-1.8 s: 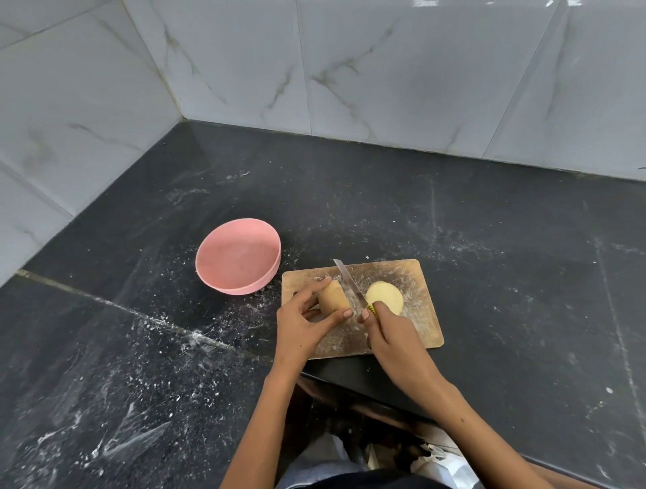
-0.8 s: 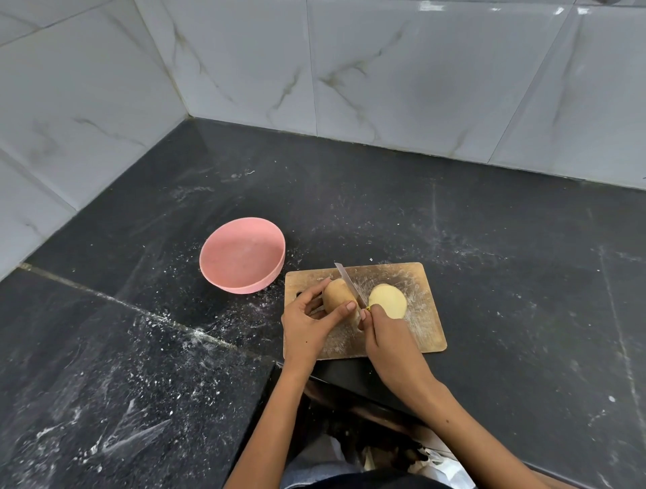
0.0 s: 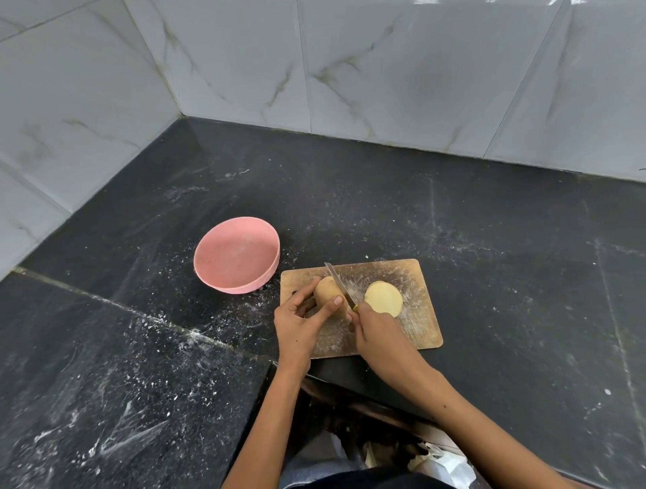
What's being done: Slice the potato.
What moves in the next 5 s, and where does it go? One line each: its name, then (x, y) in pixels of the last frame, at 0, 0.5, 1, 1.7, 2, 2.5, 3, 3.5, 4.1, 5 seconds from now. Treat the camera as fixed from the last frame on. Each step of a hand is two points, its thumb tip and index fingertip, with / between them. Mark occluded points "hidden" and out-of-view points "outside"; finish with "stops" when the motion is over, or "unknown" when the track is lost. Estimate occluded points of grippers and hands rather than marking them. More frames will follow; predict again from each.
left hand: (340, 301)/(323, 279) (342, 301)/(325, 277) (341, 300)/(324, 277) (352, 312)/(324, 274) (359, 314)/(336, 278) (351, 299)/(330, 275) (339, 295)/(324, 278) (347, 294)/(327, 276) (338, 292)/(324, 273) (336, 293)/(324, 278)
right hand: (347, 311)/(353, 323) (349, 314)/(355, 326) (347, 314)/(351, 322) (351, 302)/(357, 314) (358, 300)/(364, 313) (361, 303)/(364, 313) (355, 309)/(357, 316) (370, 314)/(362, 310) (362, 305)/(354, 303) (369, 319)/(359, 308)

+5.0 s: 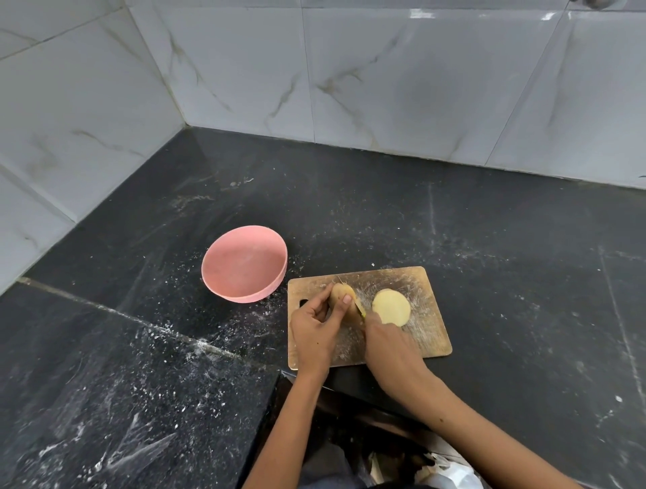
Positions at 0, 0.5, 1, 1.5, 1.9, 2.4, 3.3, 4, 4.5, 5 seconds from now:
yellow-handled knife: (359, 307) (361, 314) (359, 305) (359, 306) (359, 309) (362, 315) (361, 318) (362, 324) (354, 311) (358, 321)
left hand: (345, 300)/(332, 285) (345, 301)/(332, 285) (345, 295)/(331, 283) (347, 292)/(333, 280) (357, 292)/(337, 281) (352, 296)/(335, 282) (352, 296)/(336, 283) (343, 292)/(336, 282) stops
right hand: (379, 326)/(367, 315) (385, 336)/(374, 317) (378, 322)/(368, 314) (375, 321)/(365, 313) (376, 324)/(366, 315) (377, 330)/(371, 323) (379, 334)/(370, 327) (382, 341)/(371, 333) (371, 323)/(362, 315) (376, 333)/(368, 325)

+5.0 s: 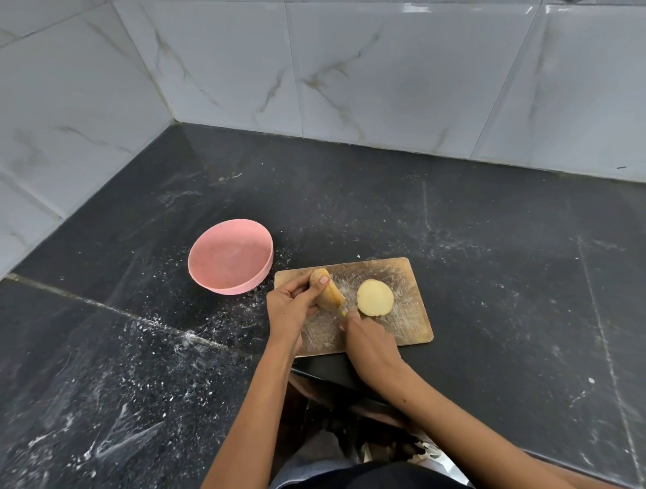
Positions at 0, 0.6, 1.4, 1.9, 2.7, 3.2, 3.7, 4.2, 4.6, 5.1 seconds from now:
yellow-handled knife: (341, 312) (341, 308) (356, 324) (347, 298) (360, 331) (341, 287) (334, 265) (334, 273) (328, 285) (327, 286)
left hand: (325, 282)/(319, 272) (322, 280)/(318, 271) (327, 295)/(318, 277) (331, 312)/(317, 282) (340, 314)/(315, 286) (331, 306)/(312, 284) (328, 302)/(313, 271) (339, 308)/(313, 278) stops
right hand: (359, 322)/(352, 315) (356, 321)/(351, 318) (358, 338)/(366, 356) (344, 301)/(351, 319) (367, 348)/(375, 365) (347, 302)/(353, 317) (328, 290)/(330, 293) (343, 288)/(347, 302) (337, 302)/(344, 314) (334, 300)/(343, 313)

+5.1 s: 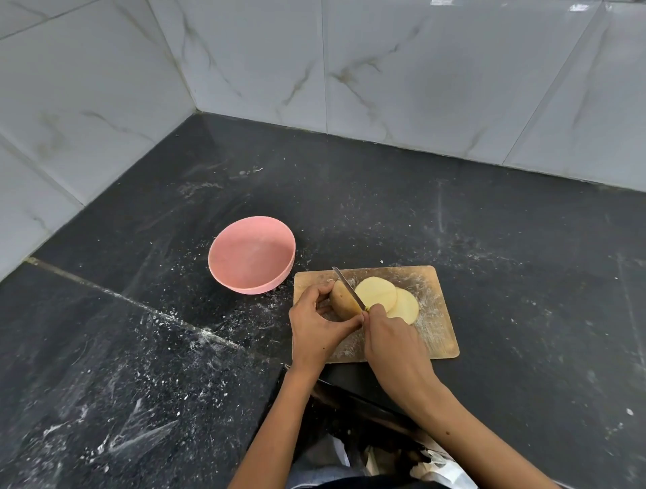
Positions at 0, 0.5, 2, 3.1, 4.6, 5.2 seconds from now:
yellow-handled knife: (354, 294) (355, 299) (353, 296) (357, 304) stops
left hand: (365, 313)/(338, 285) (363, 314)/(336, 290) (347, 313)/(332, 286) (350, 299)/(334, 284) stops
right hand: (362, 309)/(370, 324) (371, 316)/(370, 322) (369, 313)/(365, 315) (371, 317)/(368, 322) (375, 320)/(370, 321) (372, 314)/(365, 315)

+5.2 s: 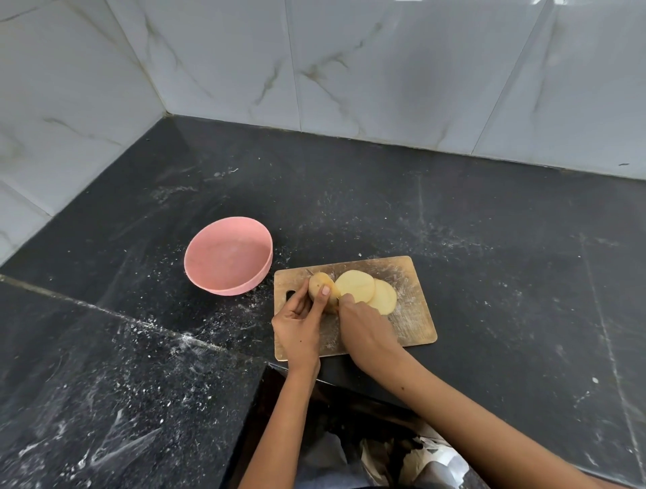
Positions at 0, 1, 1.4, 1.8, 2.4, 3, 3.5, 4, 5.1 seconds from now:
yellow-handled knife: (337, 297) (337, 301) (341, 309) (339, 305) (343, 312) (343, 311) (343, 310) (341, 310) (352, 275)
right hand: (350, 305)/(344, 307) (351, 312)/(344, 312) (348, 316)/(348, 317) (348, 312)/(347, 315) (355, 322)/(352, 321) (353, 319)/(351, 318) (351, 316)/(348, 316) (353, 320)/(348, 320) (340, 312)/(353, 302)

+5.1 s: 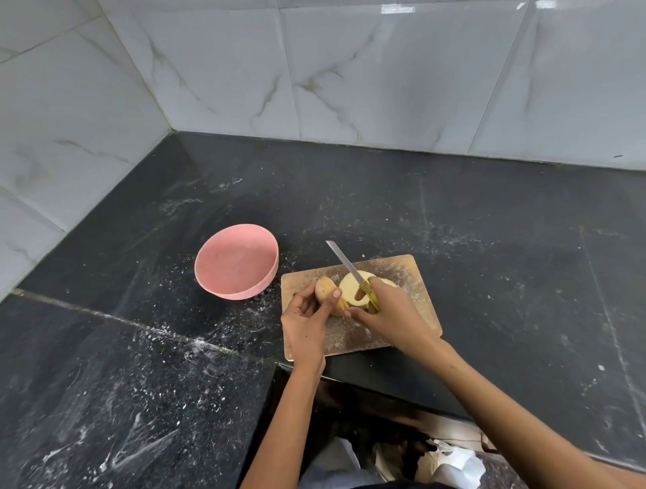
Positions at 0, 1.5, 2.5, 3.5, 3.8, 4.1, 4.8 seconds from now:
yellow-handled knife: (356, 274) (334, 277) (329, 287) (332, 285) (333, 290) stops
round potato slice: (340, 303) (355, 285) stops
left hand: (339, 294)/(320, 284) (348, 310)/(321, 279) (345, 306)/(323, 283) (345, 309)/(321, 280) (345, 310)/(319, 282) (345, 311)/(319, 282) (332, 309)/(317, 287)
right hand: (346, 310)/(359, 300) (341, 291)/(350, 308) (337, 301)/(349, 311) (343, 296)/(350, 306) (342, 299)/(350, 309) (342, 301)/(351, 310) (343, 302)/(350, 314)

